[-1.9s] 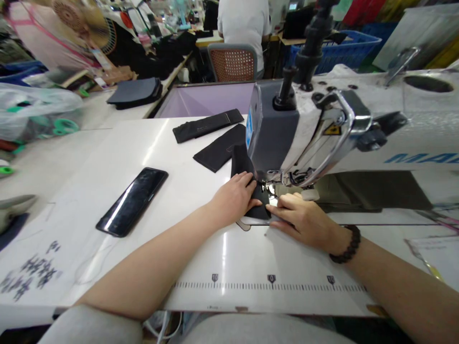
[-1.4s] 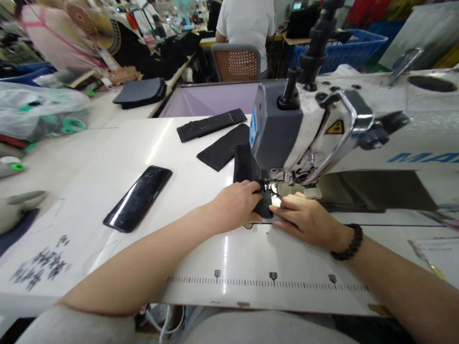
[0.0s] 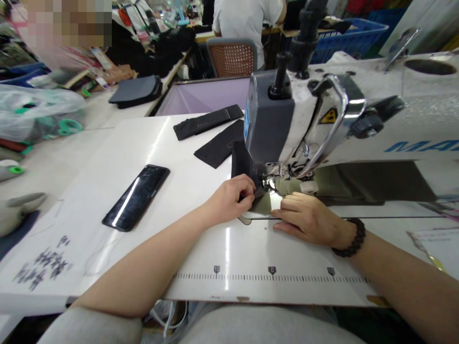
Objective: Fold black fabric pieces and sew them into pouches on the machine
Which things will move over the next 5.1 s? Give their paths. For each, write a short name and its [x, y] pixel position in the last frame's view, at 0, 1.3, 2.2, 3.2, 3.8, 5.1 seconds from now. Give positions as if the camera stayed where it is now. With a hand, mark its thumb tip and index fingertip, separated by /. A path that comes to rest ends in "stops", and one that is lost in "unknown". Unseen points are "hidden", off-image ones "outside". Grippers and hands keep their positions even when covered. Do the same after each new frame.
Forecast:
black folded fabric piece: [247, 177] [247, 179] [247, 179] [244, 167] [242, 158] [224, 199]
left hand: [252, 198]/[252, 203] [262, 212]/[265, 213] [264, 214]/[262, 217] [261, 200]/[261, 199] [258, 192]/[262, 191] [263, 210]/[261, 205]
right hand: [275, 227]/[270, 215] [272, 235]/[269, 219] [275, 220]/[270, 213] [269, 212]/[269, 197] [269, 209]/[268, 195] [274, 211]/[271, 199]

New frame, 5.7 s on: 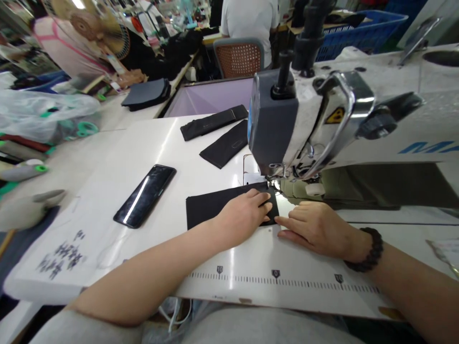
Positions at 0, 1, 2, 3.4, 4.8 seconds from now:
black folded fabric piece: [229, 204] [228, 183] [227, 174] [252, 182] [253, 178]
left hand: [272, 218]/[268, 209] [262, 206]/[268, 198] [251, 187]/[257, 177] [269, 204]/[267, 182] [268, 197]/[267, 180]
right hand: [280, 233]/[279, 224] [275, 212]/[273, 197] [276, 213]/[274, 199] [280, 215]/[275, 206] [278, 210]/[273, 198]

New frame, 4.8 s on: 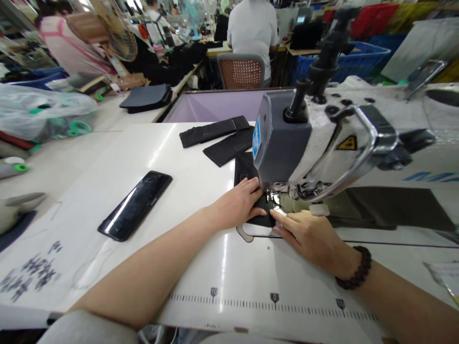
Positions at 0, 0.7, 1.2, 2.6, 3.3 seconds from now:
black folded fabric piece: [253, 190] [250, 181] [247, 169] [227, 217] [227, 197]
left hand: [267, 211]/[267, 193] [267, 218]/[267, 214] [264, 210]/[265, 203] [269, 241]/[263, 238] [260, 221]/[266, 216]
right hand: [278, 226]/[273, 213] [277, 229]/[273, 218] [276, 221]/[271, 208] [280, 238]/[274, 228] [277, 225]/[273, 214]

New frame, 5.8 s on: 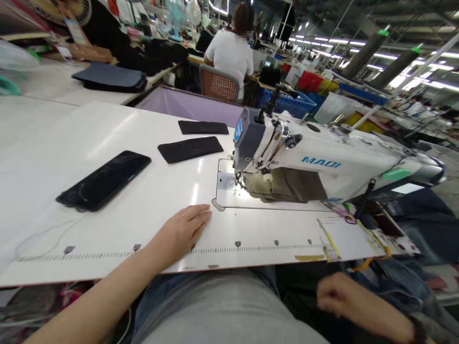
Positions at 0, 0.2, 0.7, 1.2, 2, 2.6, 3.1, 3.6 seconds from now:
olive and black fabric piece: [296, 184] [296, 184] [299, 185] [296, 185] [253, 234] [215, 213] [213, 210] [212, 208]
left hand: [204, 224]/[213, 215] [205, 223]/[213, 213] [205, 222]/[212, 213] [205, 221]/[214, 214] [218, 240]/[229, 239] [176, 229]/[189, 226] [178, 211]/[178, 197] [174, 214]/[182, 205]

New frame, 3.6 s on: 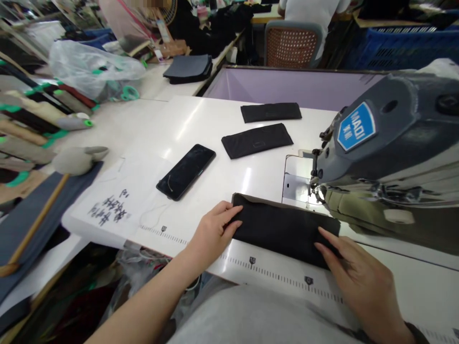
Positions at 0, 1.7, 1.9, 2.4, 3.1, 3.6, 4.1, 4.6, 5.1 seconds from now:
olive and black fabric piece: [283, 230] [280, 228] [276, 224] [278, 221] [278, 221] [285, 227] [278, 226] [279, 226] [287, 206]
left hand: [237, 220]/[245, 210] [238, 217]/[242, 201] [237, 214]/[242, 202] [240, 212]/[241, 200] [240, 212]/[240, 201] [249, 208]/[254, 206] [282, 229]/[275, 205] [258, 224]/[251, 190] [293, 216]/[282, 189]
right hand: [323, 248]/[318, 230] [316, 246]/[317, 226] [317, 240]/[315, 226] [318, 237]/[314, 224] [319, 235]/[314, 220] [316, 230]/[317, 221] [291, 239]/[286, 217] [287, 240]/[284, 214] [301, 240]/[299, 219]

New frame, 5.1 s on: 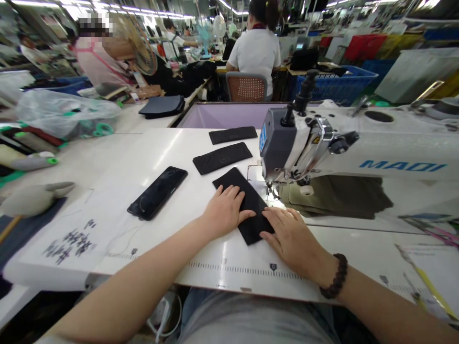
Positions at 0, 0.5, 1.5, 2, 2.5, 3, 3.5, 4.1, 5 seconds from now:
olive and black fabric piece: [245, 204] [254, 193] [256, 187] [257, 186] [257, 186] [256, 183] [256, 182] [255, 177] [251, 168]
left hand: [255, 214]/[246, 193] [269, 210]/[267, 190] [272, 203]/[267, 188] [271, 202]/[267, 188] [271, 202]/[267, 187] [266, 211]/[266, 209] [267, 213]/[267, 213] [267, 205]/[266, 205] [265, 197]/[266, 194]
right hand: [262, 232]/[260, 216] [277, 223]/[271, 217] [276, 216]/[271, 207] [275, 215]/[271, 206] [276, 214]/[270, 206] [277, 219]/[273, 214] [276, 219]/[272, 213] [274, 211]/[272, 203] [273, 209]/[271, 199]

